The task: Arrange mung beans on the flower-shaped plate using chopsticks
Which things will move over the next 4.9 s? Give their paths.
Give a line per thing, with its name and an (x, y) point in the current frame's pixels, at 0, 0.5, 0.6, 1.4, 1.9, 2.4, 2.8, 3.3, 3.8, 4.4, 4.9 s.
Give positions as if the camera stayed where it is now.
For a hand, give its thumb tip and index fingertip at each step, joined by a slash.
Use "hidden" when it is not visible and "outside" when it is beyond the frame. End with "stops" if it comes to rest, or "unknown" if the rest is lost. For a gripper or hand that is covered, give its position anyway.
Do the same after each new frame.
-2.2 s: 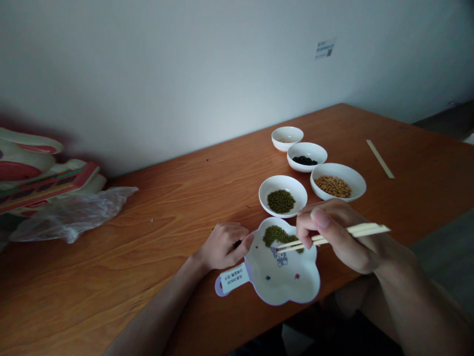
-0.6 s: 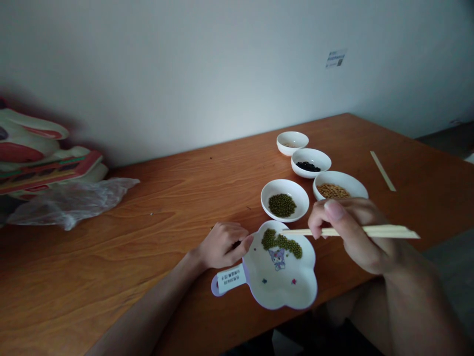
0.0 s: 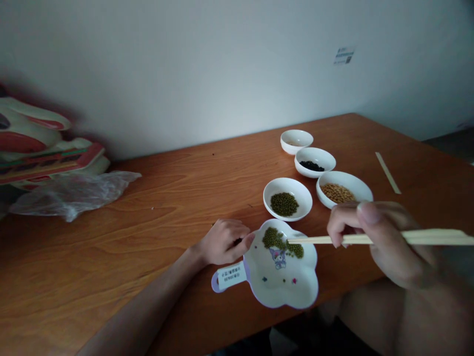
pair of wooden chopsticks: (363, 239) (341, 237) (339, 238) (342, 245) (344, 245) (342, 243) (342, 244) (348, 217) (353, 244) (352, 239) (347, 240)
right hand: (360, 212)/(342, 246) (328, 212)/(324, 245) (328, 213)/(326, 246) (331, 224)/(328, 251) (341, 223)/(330, 250) (337, 222)/(330, 251) (335, 223)/(325, 250) (430, 197)/(350, 221) (362, 217)/(335, 251) (351, 213)/(333, 243) (342, 217)/(333, 246)

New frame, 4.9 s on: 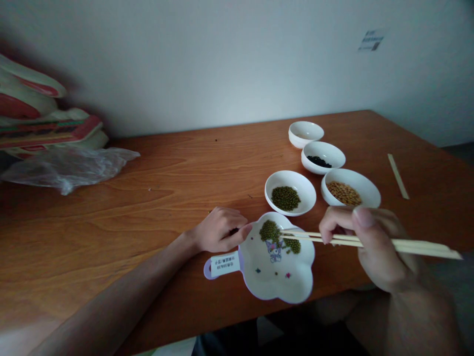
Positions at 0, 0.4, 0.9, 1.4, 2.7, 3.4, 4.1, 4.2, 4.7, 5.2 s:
pair of wooden chopsticks: (354, 241) (360, 243) (355, 241) (356, 243) (404, 229) (376, 307) (356, 296) (357, 294) (343, 284) (343, 289)
left hand: (250, 230)/(238, 239) (250, 231)/(238, 239) (250, 230)/(238, 239) (250, 230)/(238, 239) (234, 216)/(250, 210) (224, 222)/(234, 233) (220, 224)/(226, 234) (222, 221)/(230, 230) (245, 228)/(235, 240) (245, 231)/(234, 243)
right hand: (353, 216)/(336, 246) (367, 216)/(337, 248) (354, 217)/(333, 247) (351, 218)/(329, 247) outside/(368, 226) (468, 323)/(352, 298) (414, 303)/(339, 282) (411, 297)/(337, 279) (394, 287)/(331, 278) (401, 292)/(331, 280)

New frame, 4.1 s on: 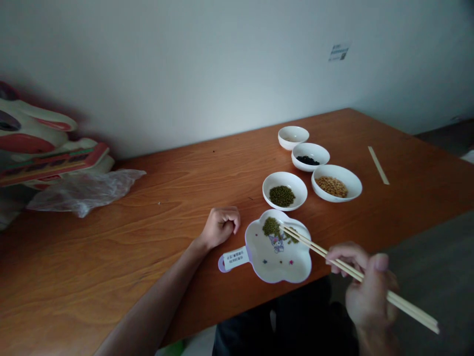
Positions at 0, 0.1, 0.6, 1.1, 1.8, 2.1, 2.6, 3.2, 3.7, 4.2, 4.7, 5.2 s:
pair of wooden chopsticks: (345, 267) (346, 265) (335, 260) (335, 264) (340, 262) (345, 266) (343, 272) (337, 267) (345, 263) (340, 267) (336, 265) (335, 266)
left hand: (227, 225)/(234, 234) (228, 223)/(237, 230) (250, 226)/(242, 238) stops
right hand: (385, 263)/(332, 260) (382, 259)/(330, 258) (370, 254)/(326, 257) (375, 257)/(326, 259) (396, 259)/(336, 258) (402, 271)/(341, 265) (383, 269)/(329, 264) (377, 266)/(327, 264) (430, 290)/(346, 263) (411, 284)/(333, 264) (386, 270)/(325, 259) (385, 270)/(325, 262)

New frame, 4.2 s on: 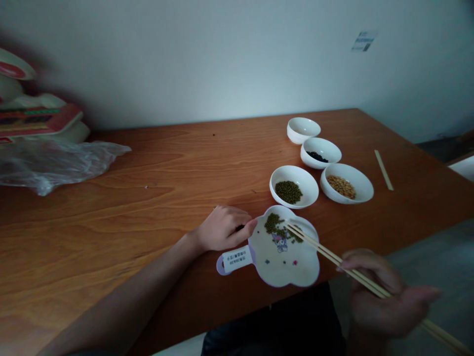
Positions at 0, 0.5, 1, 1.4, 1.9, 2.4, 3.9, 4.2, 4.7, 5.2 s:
right hand: (453, 307)/(347, 271) (416, 287)/(335, 265) (413, 286)/(336, 268) (400, 285)/(335, 271) (445, 312)/(343, 274) (433, 302)/(339, 272) (433, 312)/(339, 276) (447, 313)/(344, 278) (435, 304)/(338, 266) (428, 300)/(336, 270)

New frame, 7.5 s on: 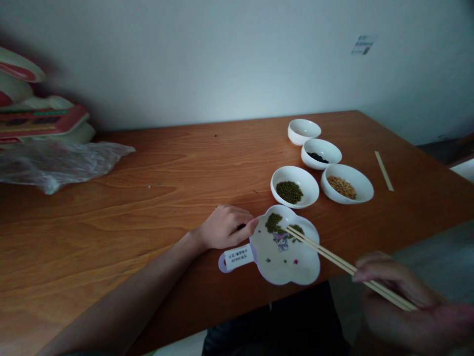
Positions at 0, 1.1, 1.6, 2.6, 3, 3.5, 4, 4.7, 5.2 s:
pair of wooden chopsticks: (363, 278) (360, 277) (362, 277) (362, 276) (362, 276) (380, 237) (365, 284) (364, 286) (382, 238)
right hand: outside/(364, 281) (459, 308)/(343, 273) (467, 308)/(351, 276) (443, 288)/(341, 268) (440, 290)/(342, 269) outside/(383, 237) outside/(355, 288) (457, 312)/(346, 284) outside/(375, 237)

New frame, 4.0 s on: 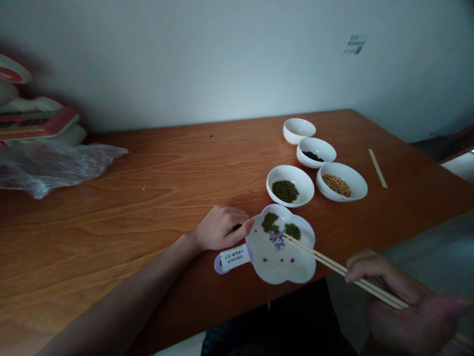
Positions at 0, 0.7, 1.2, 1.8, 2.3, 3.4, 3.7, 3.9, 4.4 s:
pair of wooden chopsticks: (359, 281) (358, 282) (374, 235) (371, 286) (363, 284) (368, 283) (356, 277) (352, 276) (364, 280)
right hand: outside/(349, 284) (446, 305)/(341, 281) outside/(368, 233) (461, 300)/(347, 279) (417, 286)/(341, 279) (468, 303)/(351, 280) (420, 282)/(338, 274) (414, 282)/(333, 274) (465, 303)/(348, 276)

